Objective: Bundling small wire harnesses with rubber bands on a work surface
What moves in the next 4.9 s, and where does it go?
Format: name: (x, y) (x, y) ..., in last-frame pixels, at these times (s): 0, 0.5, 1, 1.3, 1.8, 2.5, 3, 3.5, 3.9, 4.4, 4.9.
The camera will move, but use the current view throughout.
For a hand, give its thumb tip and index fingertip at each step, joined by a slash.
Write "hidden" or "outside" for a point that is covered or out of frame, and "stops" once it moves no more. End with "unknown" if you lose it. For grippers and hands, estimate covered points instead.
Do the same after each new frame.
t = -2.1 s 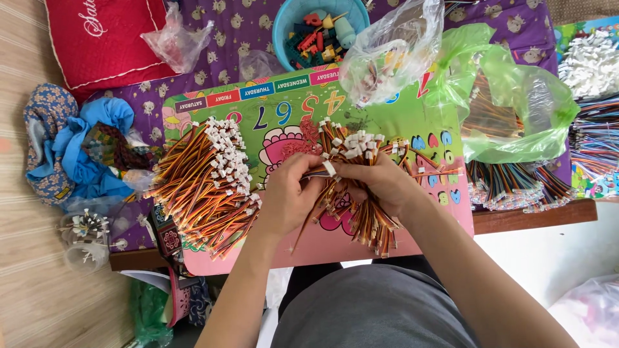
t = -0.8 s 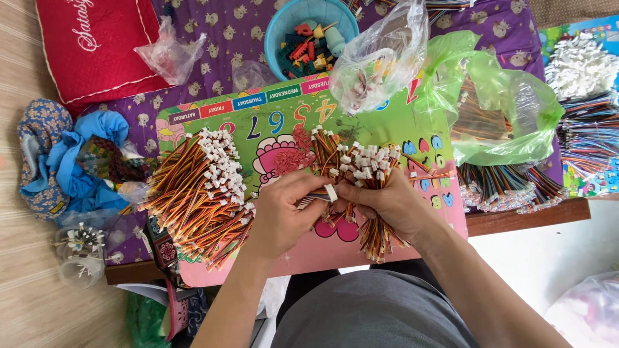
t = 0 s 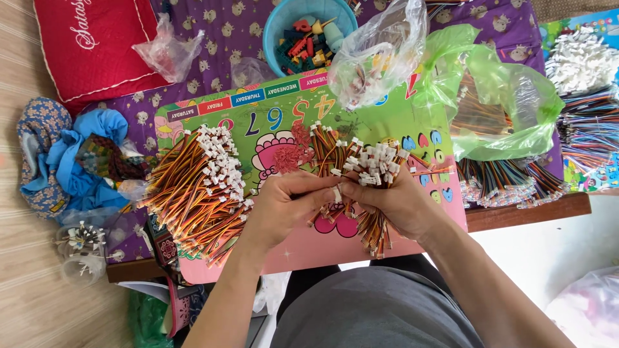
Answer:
bundle of orange wire harnesses with white connectors: (374, 195) (427, 171) (429, 179) (404, 177) (410, 178) (370, 191) (376, 192) (374, 197) (380, 194) (377, 197) (471, 174)
short dark wire harness with wide white connector: (332, 195) (333, 165) (378, 186) (361, 183) (292, 177) (325, 172) (327, 183) (324, 196) (323, 196) (333, 196) (373, 195)
left hand: (335, 198)/(337, 181) (359, 188)/(350, 169) (381, 196)/(376, 190) (370, 190)/(370, 183) (292, 182)/(287, 177) (329, 181)/(335, 178) (335, 188)/(340, 174) (327, 192)/(336, 177) (342, 207)/(341, 171) (344, 196)/(344, 176) (371, 199)/(358, 203)
right hand: (336, 185)/(345, 183) (397, 153)/(390, 159) (398, 163)/(409, 165) (370, 177)/(372, 172) (376, 167)/(385, 165) (329, 170)/(341, 170) (340, 182)/(346, 179) (333, 184)/(340, 184) (341, 179)/(346, 180) (338, 188)/(348, 186) (472, 140)/(474, 147)

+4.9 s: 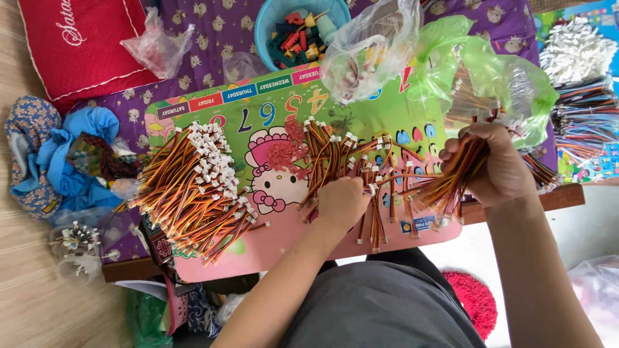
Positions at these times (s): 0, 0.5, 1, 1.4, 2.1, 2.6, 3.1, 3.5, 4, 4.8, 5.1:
bundle of orange wire harnesses with white connectors: (466, 166) (399, 195) (418, 179) (421, 176) (367, 192) (368, 194) (365, 194) (368, 195) (368, 195) (364, 197) (372, 195)
short dark wire harness with wide white connector: (369, 189) (294, 154) (293, 173) (297, 175) (324, 173) (329, 187) (323, 181) (321, 183) (317, 193) (317, 202) (320, 196)
left hand: (368, 193)/(354, 198) (311, 152)/(314, 162) (291, 179)/(290, 174) (288, 179)/(293, 175) (323, 177)/(328, 165) (324, 191)/(331, 177) (326, 185)/(327, 176) (326, 186)/(332, 176) (321, 196)/(325, 182) (325, 195)/(331, 183) (326, 202)/(330, 181)
right hand: (467, 131)/(470, 139) (367, 185)/(371, 182) (390, 162)/(388, 152) (389, 153)/(390, 153) (331, 169)/(341, 167) (331, 179)/(337, 171) (331, 178)/(335, 172) (334, 181)/(337, 176) (331, 188)/(334, 176) (327, 188)/(336, 188) (330, 188)/(339, 186)

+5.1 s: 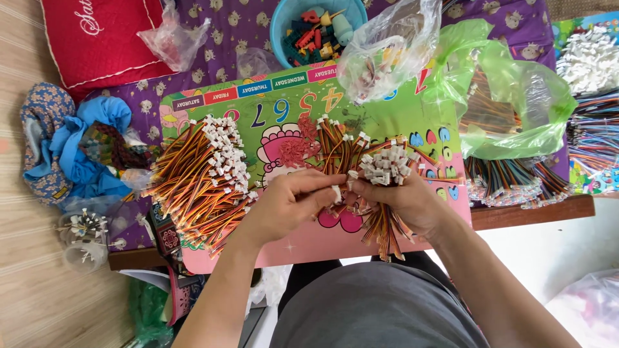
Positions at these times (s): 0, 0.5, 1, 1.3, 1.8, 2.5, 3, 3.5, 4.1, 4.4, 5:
bundle of orange wire harnesses with white connectors: (385, 195) (383, 199) (449, 161) (421, 154) (429, 163) (422, 169) (427, 189) (410, 201) (400, 197) (406, 194) (391, 193)
short dark wire harness with wide white connector: (333, 194) (349, 187) (283, 168) (296, 170) (386, 117) (379, 162) (356, 206) (322, 168) (326, 167) (305, 156) (347, 192)
left hand: (338, 200)/(343, 179) (353, 188)/(352, 176) (295, 170)/(291, 171) (306, 174)/(306, 171) (389, 126)/(393, 123) (395, 175)/(402, 168) (371, 212)/(377, 212) (321, 176)/(320, 166) (321, 174)/(320, 164) (307, 166)/(305, 159) (346, 188)/(359, 172)
right hand: (343, 186)/(352, 185) (353, 184)/(357, 177) (419, 145)/(428, 142) (393, 149)/(409, 147) (403, 153)/(409, 132) (388, 152)/(394, 147) (396, 185)/(398, 180) (377, 189)/(377, 187) (367, 188)/(372, 185) (375, 183)/(379, 180) (358, 177)/(361, 170)

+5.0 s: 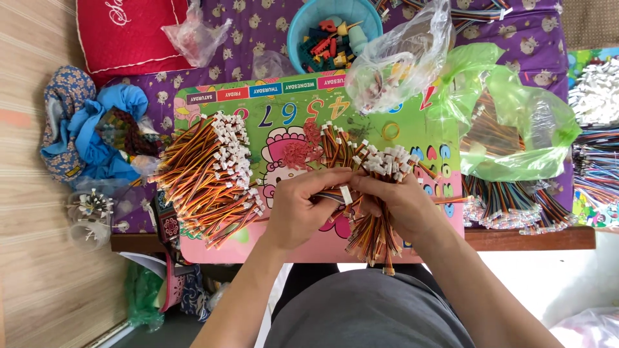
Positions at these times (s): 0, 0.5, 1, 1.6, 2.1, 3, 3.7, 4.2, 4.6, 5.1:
bundle of orange wire harnesses with white connectors: (382, 201) (374, 214) (373, 218) (372, 220) (370, 216) (422, 224) (410, 225) (449, 209) (462, 198) (395, 222)
short dark wire harness with wide white connector: (338, 195) (323, 198) (319, 213) (318, 218) (327, 204) (294, 169) (307, 174) (301, 170) (289, 170) (343, 208)
left hand: (338, 192)/(351, 176) (329, 209)/(335, 190) (319, 214)/(332, 200) (328, 239)/(335, 203) (335, 205)/(338, 188) (303, 176)/(303, 173) (298, 177)/(300, 171) (308, 175)/(313, 171) (309, 182)/(313, 172) (344, 212)/(352, 194)
right hand: (352, 183)/(355, 176) (340, 201)/(343, 189) (336, 209)/(342, 200) (340, 207)/(344, 204) (340, 205)/(344, 200) (409, 233)/(417, 233) (400, 234)/(400, 219) (432, 212)/(440, 224) (435, 198)/(464, 223) (367, 202)/(375, 204)

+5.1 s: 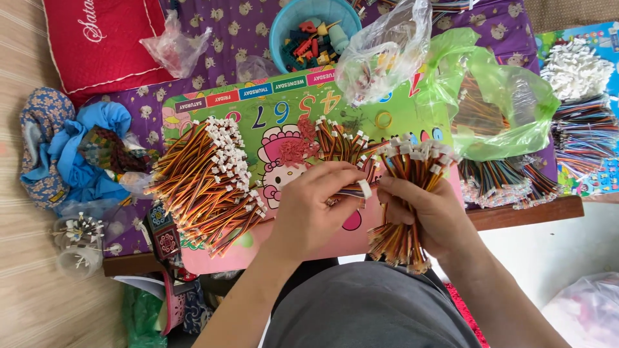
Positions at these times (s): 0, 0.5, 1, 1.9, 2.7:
bundle of orange wire harnesses with white connectors: (409, 198) (409, 203) (410, 196) (460, 184) (411, 182)
short dark wire harness with wide white connector: (357, 190) (358, 203) (363, 198) (295, 167) (290, 157)
left hand: (358, 194)/(364, 174) (358, 197)/(370, 183) (364, 200)/(370, 181) (293, 173)/(292, 167) (295, 165)/(293, 162)
right hand: (379, 182)/(387, 183) (372, 185)/(375, 190) (374, 194)/(379, 195) (426, 173)/(429, 176) (386, 186)/(393, 189)

